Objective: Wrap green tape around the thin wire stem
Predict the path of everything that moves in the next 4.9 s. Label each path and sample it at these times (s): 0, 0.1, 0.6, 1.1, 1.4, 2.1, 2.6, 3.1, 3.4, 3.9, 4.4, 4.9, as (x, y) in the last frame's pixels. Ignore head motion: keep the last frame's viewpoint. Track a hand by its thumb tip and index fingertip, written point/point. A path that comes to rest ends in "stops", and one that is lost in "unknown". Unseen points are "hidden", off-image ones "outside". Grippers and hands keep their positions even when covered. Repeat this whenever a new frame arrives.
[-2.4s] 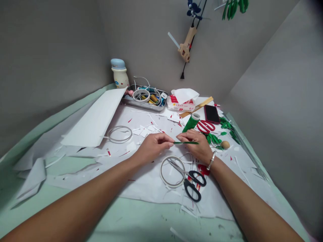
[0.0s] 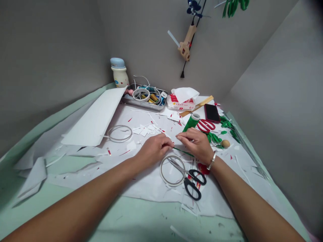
thin green-wrapped wire stem: (182, 151) (183, 147) (174, 138) (181, 137) (173, 134) (173, 140) (173, 135) (173, 133) (172, 140) (184, 151) (173, 133) (183, 142)
left hand: (170, 147)/(174, 148) (171, 146)/(175, 146) (163, 140)/(166, 140) (171, 140)/(171, 139) (163, 137)/(165, 137) (165, 140)/(171, 140) (163, 136)/(166, 136) (163, 135)/(165, 131) (163, 140)/(168, 141) (172, 148)/(177, 149) (163, 137)/(165, 137) (172, 142)/(173, 143)
right hand: (179, 138)/(176, 139) (181, 136)/(178, 138) (172, 147)/(170, 146) (176, 142)/(173, 144) (170, 150)/(168, 149) (177, 141)/(175, 142) (173, 148)/(170, 148) (173, 149)/(170, 148) (177, 145)/(174, 144) (181, 138)/(178, 138) (172, 150)/(169, 149) (178, 139)/(176, 141)

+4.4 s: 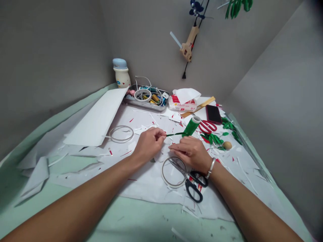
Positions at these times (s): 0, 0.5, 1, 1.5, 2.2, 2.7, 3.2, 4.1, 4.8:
thin green-wrapped wire stem: (175, 134) (185, 143) (176, 145) (178, 134) (183, 140) (180, 150) (178, 133) stops
left hand: (165, 137)/(166, 137) (173, 143)/(175, 144) (167, 145)/(170, 146) (169, 137)/(169, 137) (173, 141)/(173, 142) (169, 148)/(173, 150) (170, 138)/(169, 137) (169, 137)/(168, 136) (172, 138)/(171, 137)
right hand: (173, 151)/(170, 150) (180, 140)/(177, 142) (179, 143)/(175, 143) (173, 150)/(170, 151) (177, 144)/(174, 147) (179, 142)/(176, 142) (172, 149)/(171, 150) (171, 152)/(170, 151) (176, 146)/(173, 147)

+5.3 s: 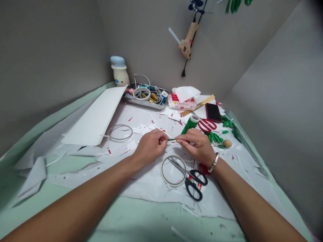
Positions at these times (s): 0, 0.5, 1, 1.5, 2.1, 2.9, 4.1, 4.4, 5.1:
thin green-wrapped wire stem: (174, 139) (182, 151) (175, 133) (174, 133) (171, 121) (174, 135) (173, 143) (185, 151) (178, 146)
left hand: (165, 142)/(169, 143) (170, 148)/(174, 149) (166, 136)/(166, 136) (162, 138)/(165, 137) (164, 130)/(163, 130) (164, 139)/(167, 140) (165, 143)/(168, 144) (172, 146)/(177, 147) (167, 144)/(171, 145)
right hand: (178, 141)/(175, 141) (179, 139)/(176, 140) (171, 151)/(169, 150) (177, 143)/(175, 144) (173, 147)/(171, 136) (174, 145)/(171, 143) (177, 143)/(173, 142) (182, 135)/(179, 136) (180, 140)/(176, 140)

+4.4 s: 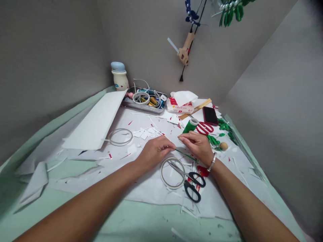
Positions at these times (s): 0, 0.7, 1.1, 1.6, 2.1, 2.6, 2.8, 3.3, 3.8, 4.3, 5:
thin green-wrapped wire stem: (184, 154) (177, 149) (177, 135) (180, 152) (175, 136) (183, 154) (182, 141) (171, 144) (178, 137) (179, 152) (173, 140)
left hand: (171, 149)/(176, 150) (167, 147)/(171, 149) (169, 139)/(169, 139) (169, 149)/(173, 151) (166, 139)/(166, 139) (171, 151)/(174, 152) (171, 144)/(172, 144) (164, 144)/(167, 146) (170, 141)/(170, 141) (168, 150)/(171, 152) (163, 142)/(166, 143)
right hand: (181, 139)/(178, 139) (179, 144)/(175, 143) (175, 147)/(171, 147) (179, 143)/(175, 143) (171, 153)/(168, 153) (180, 141)/(177, 142) (178, 144)/(174, 145) (174, 148)/(171, 147) (175, 147)/(172, 147) (177, 144)/(175, 144) (172, 152)/(170, 150)

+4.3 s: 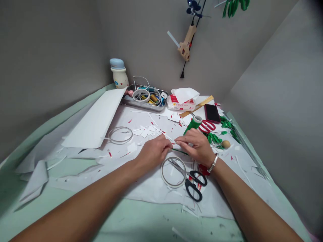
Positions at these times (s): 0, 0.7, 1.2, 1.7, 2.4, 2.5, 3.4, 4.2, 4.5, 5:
thin green-wrapped wire stem: (179, 151) (173, 138) (183, 138) (177, 149) (173, 139) (172, 145) (175, 147) (173, 140) (183, 152) (184, 146)
left hand: (168, 148)/(172, 150) (164, 141)/(166, 141) (172, 142)/(172, 142) (168, 147)/(172, 149) (164, 140)/(167, 141) (166, 145)/(169, 146) (167, 146)/(170, 147) (164, 141)/(167, 141) (171, 149)/(176, 150) (173, 148)/(174, 148)
right hand: (178, 143)/(175, 142) (173, 150)/(170, 148) (178, 142)/(175, 143) (177, 143)/(175, 143) (172, 150)/(170, 148) (175, 145)/(173, 145) (177, 145)/(174, 144) (172, 149)/(170, 148) (182, 137)/(178, 138) (182, 137)/(179, 138)

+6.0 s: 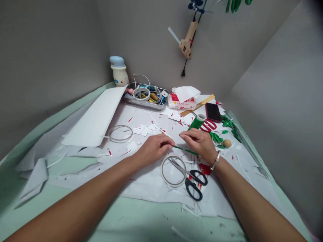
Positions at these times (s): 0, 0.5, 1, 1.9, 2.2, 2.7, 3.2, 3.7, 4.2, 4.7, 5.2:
thin green-wrapped wire stem: (184, 149) (174, 136) (183, 143) (180, 135) (174, 135) (182, 136) (176, 147) (176, 133) (185, 149) (174, 136) (181, 135)
left hand: (171, 147)/(175, 148) (163, 140)/(166, 139) (172, 145)/(173, 145) (171, 140)/(171, 140) (163, 140)/(165, 139) (172, 141)/(172, 141) (167, 148)/(172, 149) (167, 138)/(167, 137) (173, 148)/(175, 148) (163, 140)/(166, 140) (171, 141)/(172, 140)
right hand: (182, 137)/(179, 138) (171, 150)/(170, 149) (182, 138)/(179, 140) (179, 141)/(177, 143) (171, 151)/(170, 150) (179, 141)/(177, 142) (177, 144)/(174, 143) (172, 150)/(171, 149) (182, 138)/(179, 139) (172, 150)/(171, 149) (178, 142)/(176, 144)

